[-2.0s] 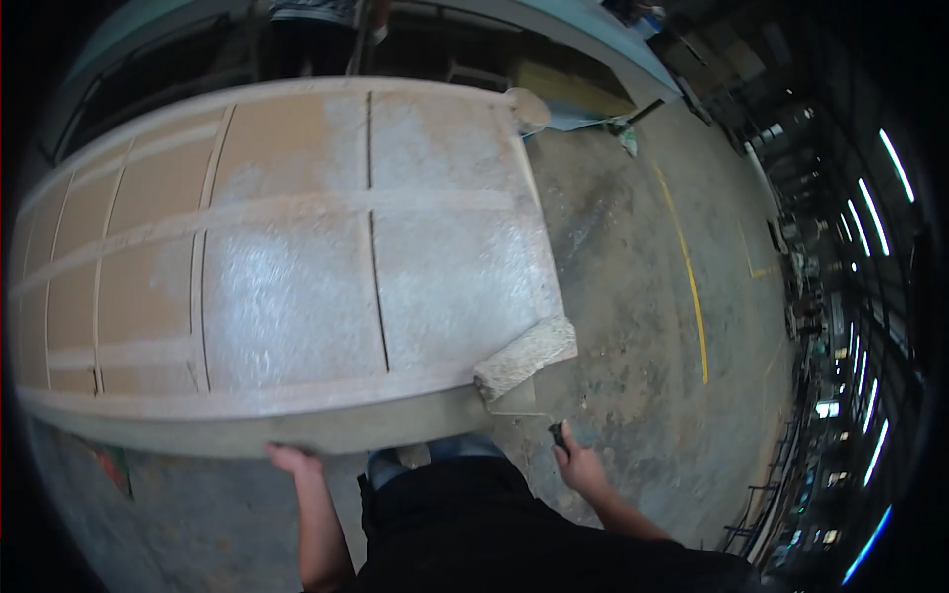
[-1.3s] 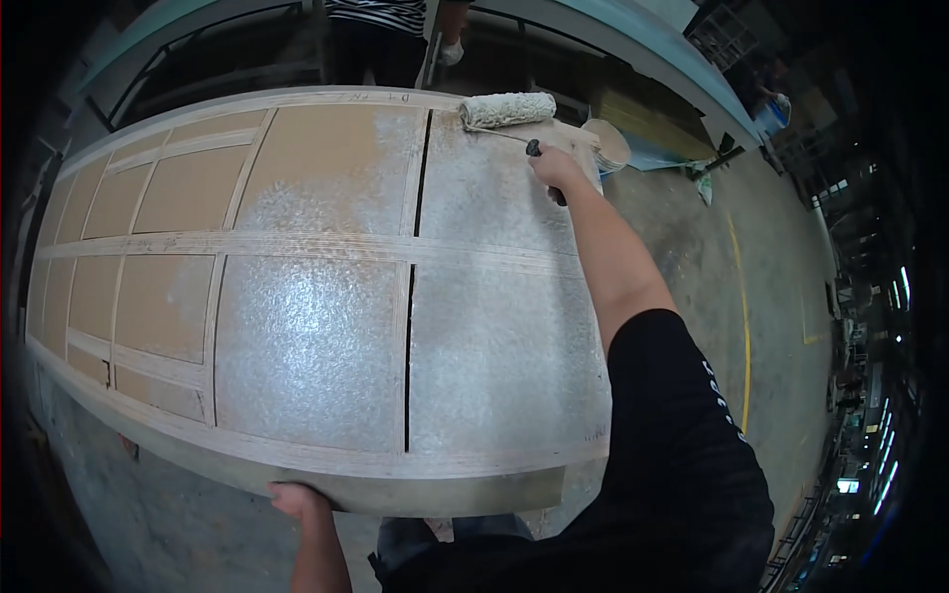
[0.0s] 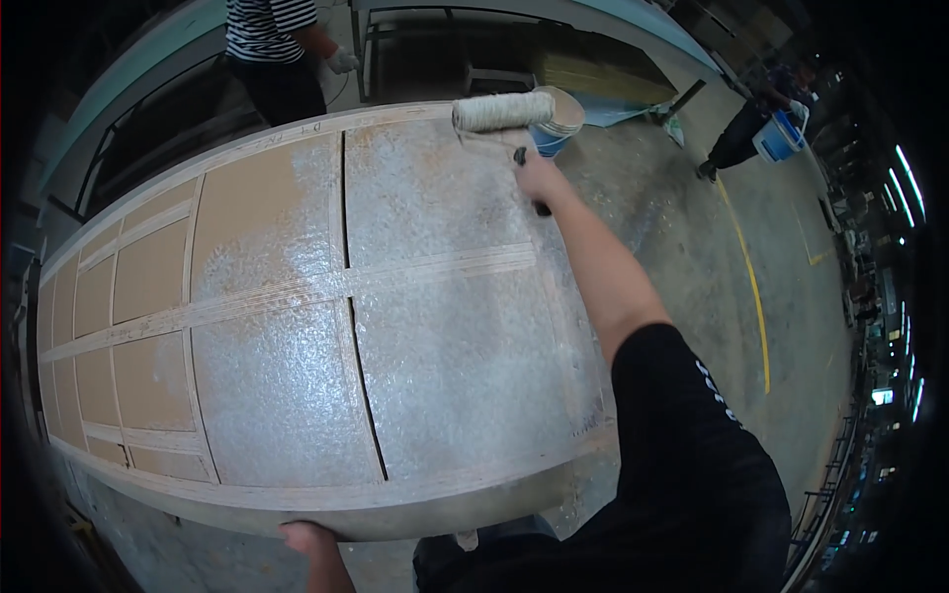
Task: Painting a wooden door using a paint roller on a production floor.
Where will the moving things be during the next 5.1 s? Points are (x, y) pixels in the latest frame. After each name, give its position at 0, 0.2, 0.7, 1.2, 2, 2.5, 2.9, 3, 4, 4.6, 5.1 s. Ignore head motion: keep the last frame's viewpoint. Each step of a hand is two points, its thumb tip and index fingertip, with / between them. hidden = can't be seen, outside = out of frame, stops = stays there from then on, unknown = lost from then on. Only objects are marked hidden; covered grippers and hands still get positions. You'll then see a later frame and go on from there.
large paint roller with black handle: (503, 113) (536, 215) (560, 301) (494, 94) (562, 380) (341, 171) (544, 392) (529, 386) (547, 440) (491, 404) (477, 364)
left hand: (274, 527)/(294, 531) (274, 527)/(294, 529) (278, 524)/(298, 525) (274, 527)/(294, 530) (277, 522)/(294, 523) (276, 523)/(293, 527) (276, 528)/(290, 535) (282, 526)/(297, 537) (287, 516)/(291, 500) (465, 537)/(464, 520) (477, 492)/(434, 474)
right hand: (513, 172)/(525, 162) (549, 322)/(568, 291) (564, 414)/(586, 380) (502, 145)/(509, 144) (607, 480)/(616, 444) (386, 248)/(384, 212) (616, 484)/(615, 446) (607, 462)/(602, 423) (597, 507)/(597, 473) (506, 515)/(506, 474) (625, 449)/(619, 434)

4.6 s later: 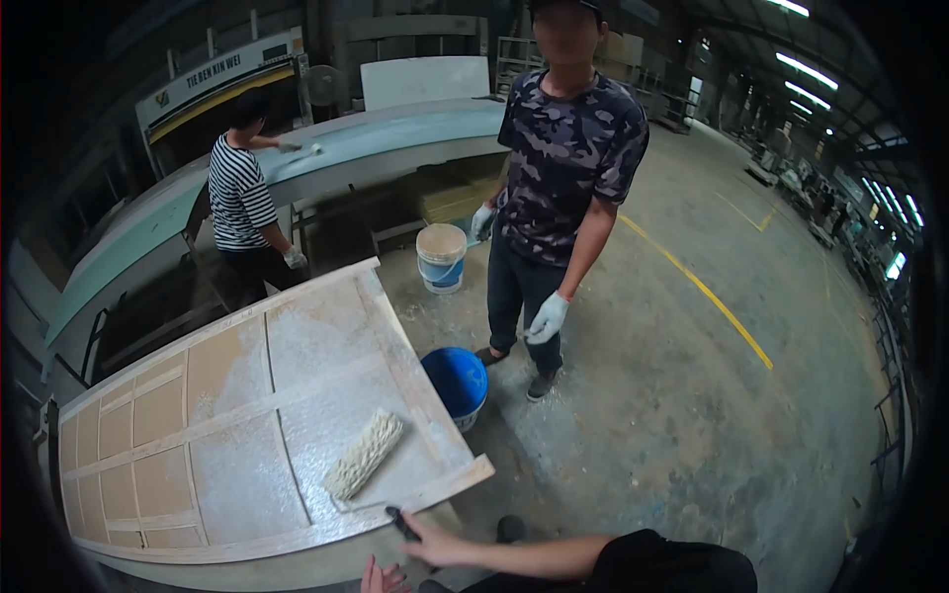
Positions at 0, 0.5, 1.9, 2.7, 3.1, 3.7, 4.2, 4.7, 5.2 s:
large paint roller with black handle: (365, 455) (358, 433) (353, 263) (406, 464) (410, 405) (387, 394) (339, 325) (339, 317) (398, 346)
left hand: (379, 569)/(387, 562) (370, 522)/(338, 511) (347, 310)/(345, 311) (404, 561)/(371, 535) (423, 495)/(388, 479) (424, 475)/(386, 465) (350, 386)/(323, 382) (375, 377)/(345, 378) (506, 376)/(485, 385)
right hand: (402, 544)/(403, 514) (526, 483)/(521, 472) (581, 592)/(587, 584) (625, 568)/(622, 559) (626, 497)/(622, 484) (637, 451)/(634, 452) (645, 382)/(643, 383) (615, 363)/(613, 365) (537, 348)/(525, 354)

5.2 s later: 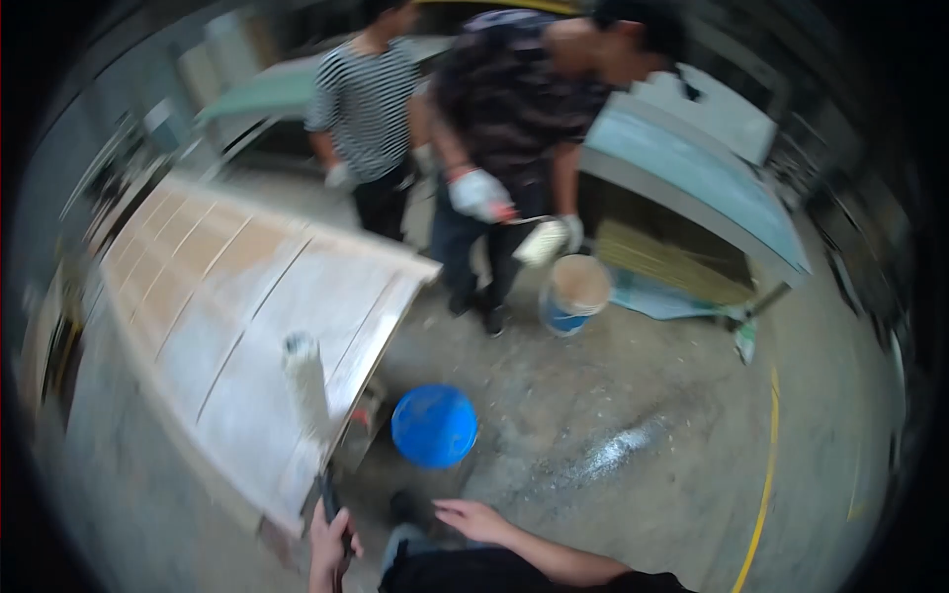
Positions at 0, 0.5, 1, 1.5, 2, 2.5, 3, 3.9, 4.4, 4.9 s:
large paint roller with black handle: (308, 390) (285, 401) (296, 489) (209, 406) (309, 493) (188, 370) (195, 374) (133, 284) (189, 361) (132, 275)
left hand: (349, 511)/(340, 492) (373, 537)/(348, 508) outside outside outside (235, 582)/(241, 582) (171, 451)/(177, 449) (156, 457)/(162, 460) (165, 493)/(169, 493) (140, 439)/(145, 442)
right hand: (442, 517)/(438, 503) (372, 549)/(354, 522) (391, 534)/(369, 509) (264, 432)/(252, 413) (361, 543)/(341, 519) (220, 393)/(212, 376) (224, 413)/(216, 393) (153, 296)/(152, 288) (189, 373)/(186, 357) (149, 286)/(147, 278)

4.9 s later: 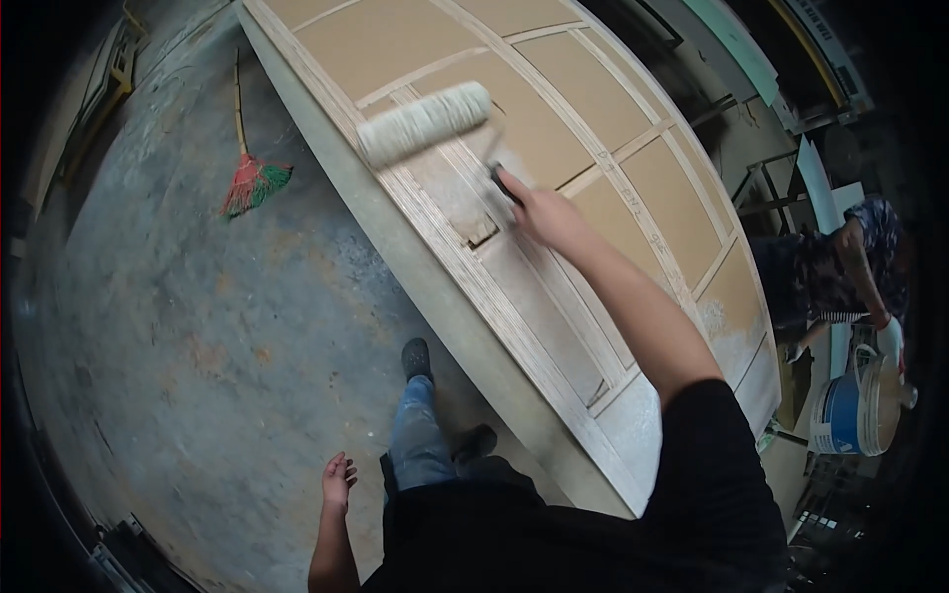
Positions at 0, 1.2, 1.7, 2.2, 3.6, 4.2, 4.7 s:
large paint roller with black handle: (424, 125) (653, 476) (722, 410) (645, 466) (687, 511) (787, 402) (643, 538)
left hand: (344, 460)/(345, 454) (452, 324)/(461, 323) (444, 346)/(433, 352) (432, 334)/(416, 348) (531, 441)/(517, 438) (521, 442)/(509, 434) (517, 438)/(506, 431)
right hand: (520, 210)/(506, 176) (609, 556)/(627, 539) (670, 470)/(687, 460) (573, 541)/(594, 532) (647, 567)/(662, 556) (759, 432)/(767, 423) outside/(643, 582)

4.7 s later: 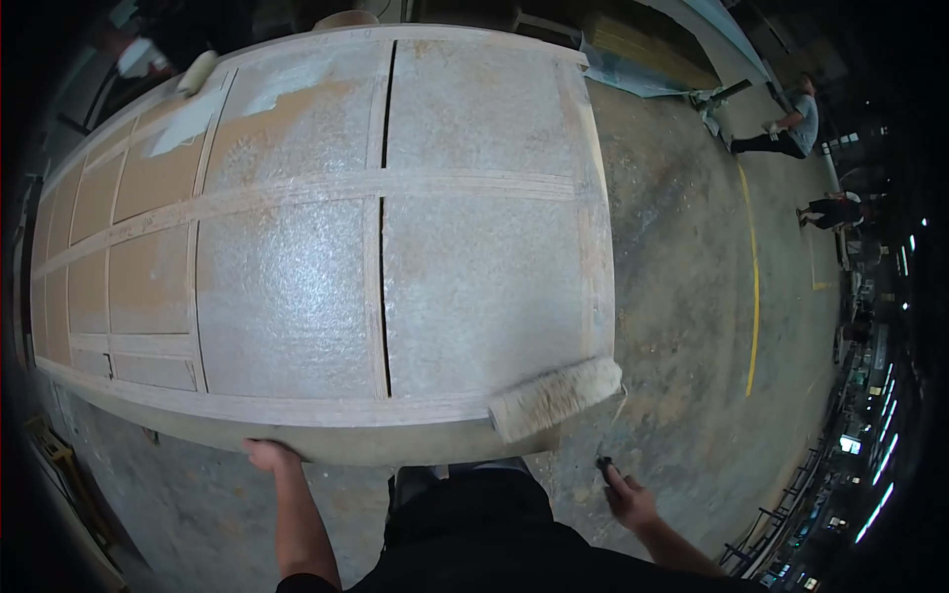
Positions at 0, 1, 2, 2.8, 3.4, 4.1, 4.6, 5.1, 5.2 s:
large paint roller with black handle: (556, 399) (543, 407) (449, 356) (101, 234) (266, 339) (162, 313) (135, 339) (77, 353) (106, 356)
left hand: (243, 434)/(256, 428) (345, 500)/(358, 495) (348, 511)/(351, 508) (253, 486)/(262, 485) (157, 419)/(172, 408) (158, 417)/(171, 409) (170, 419)/(182, 404) stops
right hand: (608, 485)/(611, 458) (639, 466)/(629, 441) (574, 404)/(549, 378) (148, 241)/(140, 223) (337, 395)/(308, 361) (226, 348)/(202, 324) (170, 331)/(152, 322) (110, 337)/(99, 331) (146, 343)/(132, 336)

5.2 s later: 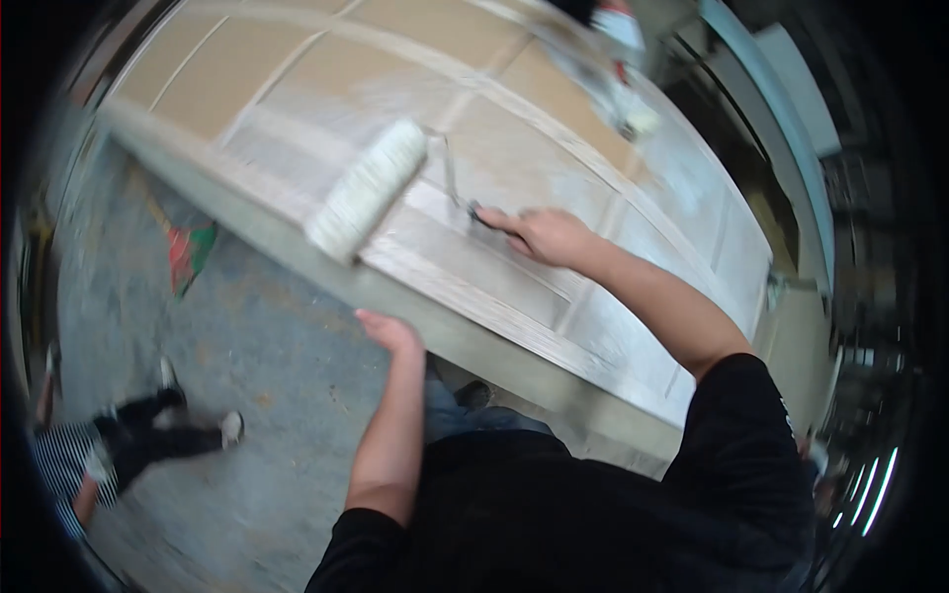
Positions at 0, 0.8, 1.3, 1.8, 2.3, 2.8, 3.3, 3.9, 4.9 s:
large paint roller with black handle: (368, 190) (685, 426) (762, 314) (729, 341) (780, 254) (701, 411) (762, 278) (690, 401) (704, 360)
left hand: (355, 313)/(367, 302) (406, 313)/(417, 313) (396, 324)/(403, 326) (389, 352)/(391, 347) (443, 456)/(437, 448) (507, 394)/(503, 379) (511, 391)/(502, 382) (511, 394)/(507, 386) (513, 388)/(507, 390)
right hand: (515, 242)/(485, 215) (654, 506)/(670, 490) (730, 365)/(740, 355) (706, 408)/(718, 394) (761, 290)/(765, 279) (687, 485)/(700, 467) (744, 334)/(751, 318) (684, 477)/(694, 456) (697, 443)/(707, 419)

